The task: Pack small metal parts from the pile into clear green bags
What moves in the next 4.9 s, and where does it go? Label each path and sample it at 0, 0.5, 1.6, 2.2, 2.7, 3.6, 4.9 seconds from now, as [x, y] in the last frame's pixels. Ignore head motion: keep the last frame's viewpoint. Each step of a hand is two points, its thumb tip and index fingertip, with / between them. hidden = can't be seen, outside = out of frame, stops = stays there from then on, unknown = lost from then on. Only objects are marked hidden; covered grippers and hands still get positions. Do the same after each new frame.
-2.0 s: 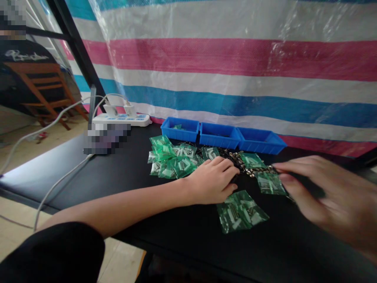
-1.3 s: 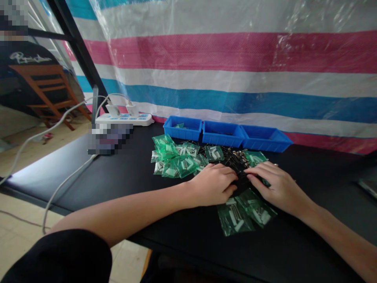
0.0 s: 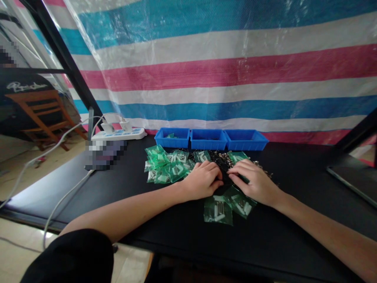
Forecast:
right hand: [231, 174]/[229, 176] [231, 176]/[229, 179] [229, 182]/[225, 178] [229, 181]/[227, 182] [229, 183]/[228, 184] stops

